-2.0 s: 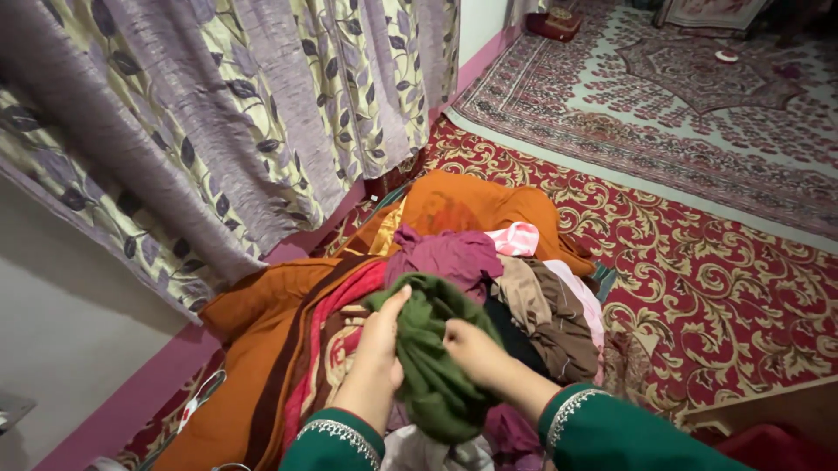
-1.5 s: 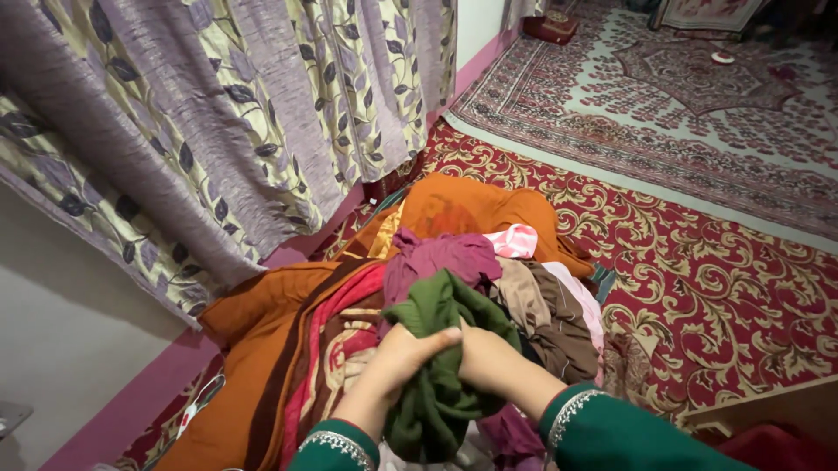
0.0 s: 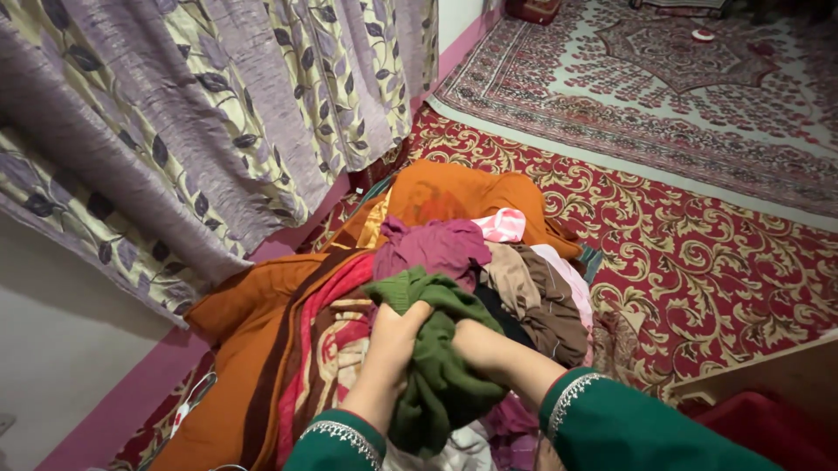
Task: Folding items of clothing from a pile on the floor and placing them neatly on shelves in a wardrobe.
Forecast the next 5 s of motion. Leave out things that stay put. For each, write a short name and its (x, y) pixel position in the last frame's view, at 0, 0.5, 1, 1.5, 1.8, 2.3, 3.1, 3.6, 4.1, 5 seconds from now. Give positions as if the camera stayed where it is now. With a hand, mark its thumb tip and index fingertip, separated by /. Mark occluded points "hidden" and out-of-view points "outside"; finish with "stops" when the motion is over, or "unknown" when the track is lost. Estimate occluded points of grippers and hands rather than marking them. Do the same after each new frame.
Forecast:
olive green leggings: (435, 356) (453, 357) (428, 357) (390, 322) (406, 344) (426, 330) (459, 385) (473, 353) (448, 343) (448, 334)
left hand: (429, 302)/(432, 284) (445, 315)/(454, 299) (402, 306)/(402, 296) (347, 301)/(345, 291) (389, 291)/(398, 291) (359, 302)/(338, 292) (451, 354)/(445, 353) (442, 346)/(454, 350) (387, 286)/(414, 277) (371, 283)/(395, 275)
right hand: (441, 344)/(430, 346) (440, 327)/(426, 328) (439, 328)/(426, 324) (636, 189)/(645, 180) (461, 290)/(455, 272) (484, 256)/(476, 251) (460, 316)/(449, 322) (494, 301)/(483, 303) (507, 369)/(498, 361) (505, 272)/(486, 257)

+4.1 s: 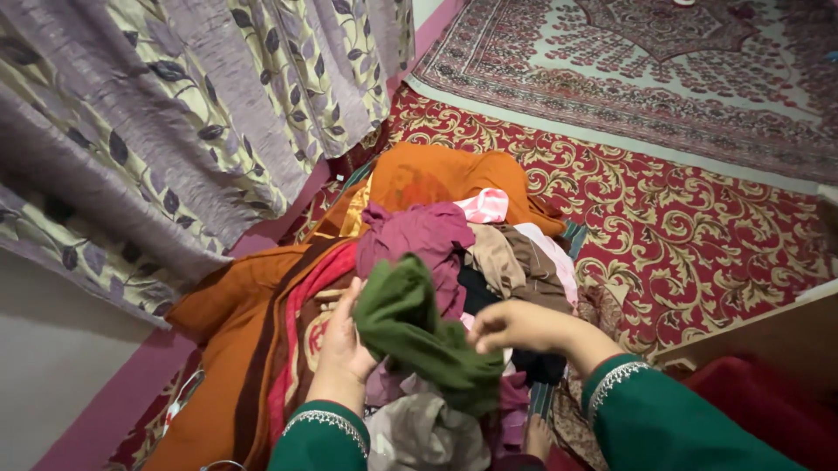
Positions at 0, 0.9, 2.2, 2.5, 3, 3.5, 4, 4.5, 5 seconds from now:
olive green leggings: (422, 334) (421, 325) (430, 330) (436, 318) (425, 296) (414, 334) (424, 322) (419, 349) (403, 330)
left hand: (356, 280)/(384, 269) (335, 280)/(361, 270) (412, 279)/(425, 263) (432, 293)/(439, 268) (416, 320)/(385, 283) (385, 287)/(413, 276) (417, 325)/(412, 309) (406, 317)/(415, 302) (353, 292)/(393, 278)
right hand: (483, 355)/(475, 347) (477, 258)/(457, 243) (450, 291)/(442, 293) (445, 269)/(430, 258) (426, 274)/(400, 267) (418, 313)/(404, 309) (423, 297)/(412, 293) (422, 313)/(405, 319) (418, 303)/(398, 300)

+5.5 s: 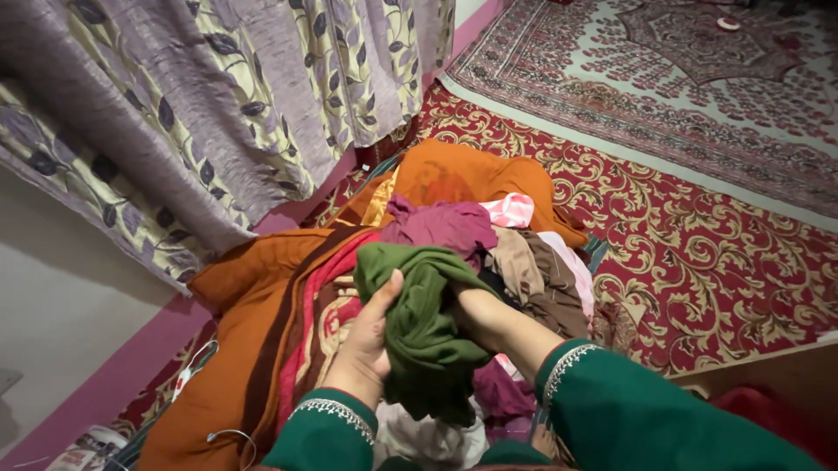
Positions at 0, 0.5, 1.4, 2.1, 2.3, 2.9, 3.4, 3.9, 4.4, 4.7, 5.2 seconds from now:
olive green leggings: (426, 327) (432, 333) (415, 333) (406, 342) (405, 343) (402, 338) (412, 352) (411, 337) (407, 338) (421, 340) (423, 340)
left hand: (398, 275)/(434, 274) (448, 309)/(438, 281) (384, 295)/(402, 290) (374, 304)/(395, 298) (362, 302)/(389, 293) (364, 295)/(390, 289) (419, 310)/(418, 299) (396, 308)/(401, 298) (381, 296)/(388, 286) (435, 332)/(424, 305) (405, 318)/(418, 310)
right hand: (444, 275)/(417, 283) (436, 287)/(416, 296) (444, 296)/(426, 290) (420, 338)/(404, 321) (424, 338)/(410, 323) (429, 314)/(422, 321) (423, 319)/(415, 285) (452, 277)/(447, 275) (444, 314)/(439, 305) (442, 294)/(446, 304) (453, 277)/(445, 301)

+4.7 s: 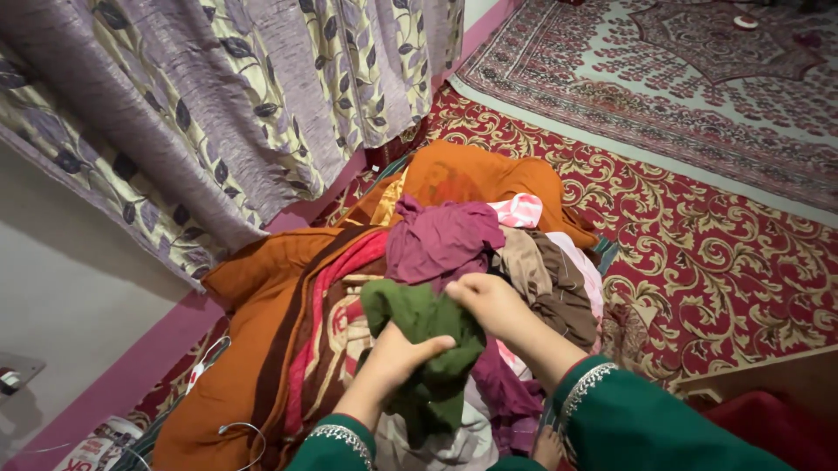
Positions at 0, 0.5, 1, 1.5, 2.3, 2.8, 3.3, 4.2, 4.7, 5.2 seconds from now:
olive green leggings: (429, 340) (431, 341) (425, 338) (419, 328) (420, 324) (416, 315) (439, 309) (444, 357) (503, 275) (511, 234)
left hand: (443, 332)/(432, 305) (414, 318)/(426, 310) (419, 310)/(420, 292) (400, 312)/(401, 299) (398, 306)/(399, 293) (354, 273)/(373, 288) (386, 270)/(401, 264) (438, 291)/(437, 287) (396, 291)/(394, 277) (385, 180)/(364, 158)
right hand: (451, 295)/(454, 305) (461, 277)/(453, 302) (436, 308)/(439, 302) (487, 263)/(487, 268) (482, 267)/(467, 253) (661, 200)/(676, 185) (509, 242)/(497, 230) (449, 283)/(464, 283) (598, 147)/(601, 159) (656, 112)/(675, 102)

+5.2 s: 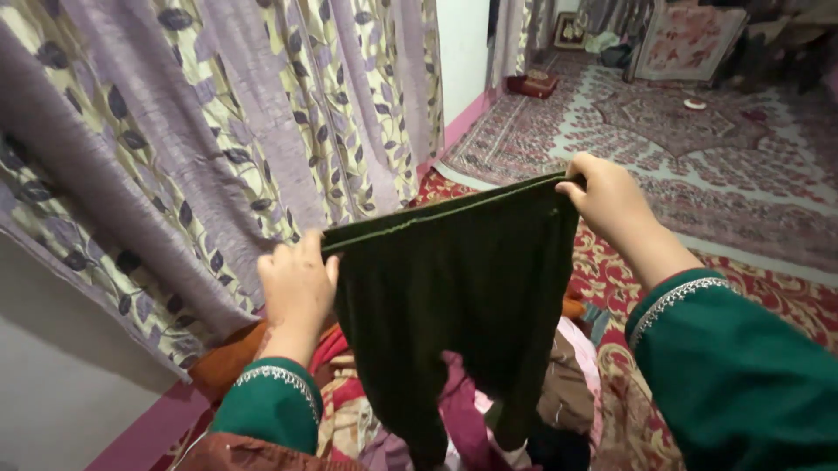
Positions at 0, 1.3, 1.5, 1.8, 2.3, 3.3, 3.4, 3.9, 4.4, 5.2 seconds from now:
olive green leggings: (452, 301) (500, 234) (472, 285) (472, 259) (452, 254) (487, 240) (500, 244) (498, 243) (486, 242) (491, 329)
left hand: (338, 260)/(319, 242) (330, 188)/(329, 198) (348, 193)/(340, 205) (429, 177)/(426, 195) (419, 150)/(446, 148) (420, 305)/(428, 302) (428, 310)/(431, 309) (391, 292)/(379, 284) (370, 267)/(355, 259) (458, 284)/(474, 273)
right hand: (558, 190)/(572, 181) (627, 83)/(619, 71) (559, 118)/(562, 107) (463, 160)/(458, 144) (457, 160)/(450, 128) (557, 103)/(564, 77) (577, 97)/(587, 74) (616, 92)/(628, 74) (591, 78)/(608, 51) (546, 201)/(543, 207)

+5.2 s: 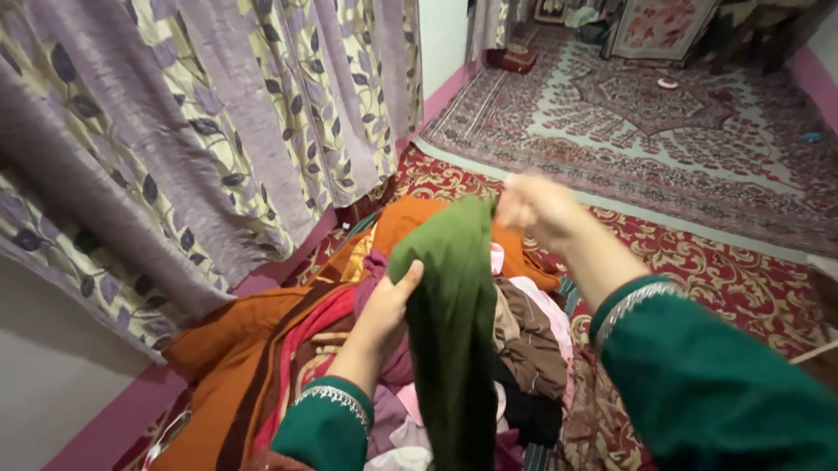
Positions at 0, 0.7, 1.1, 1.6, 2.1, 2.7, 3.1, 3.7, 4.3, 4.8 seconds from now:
olive green leggings: (452, 307) (426, 275) (423, 327) (419, 296) (393, 254) (431, 277) (431, 258) (428, 258) (419, 239) (411, 242)
left hand: (417, 263)/(435, 251) (392, 276)/(396, 257) (393, 270)/(413, 264) (408, 260)/(430, 250) (408, 255)/(421, 242) (430, 303)/(453, 325) (451, 308)/(405, 264) (383, 301)/(373, 264) (458, 326)/(393, 278) (384, 294)/(394, 280)
right hand: (512, 176)/(509, 183) (462, 216)/(443, 209) (443, 245)/(448, 246) (444, 302)/(435, 245) (424, 290)/(423, 251) (447, 225)/(429, 228) (440, 220)/(423, 198) (468, 211)/(456, 221) (427, 180)/(397, 188) (437, 163)/(397, 160)

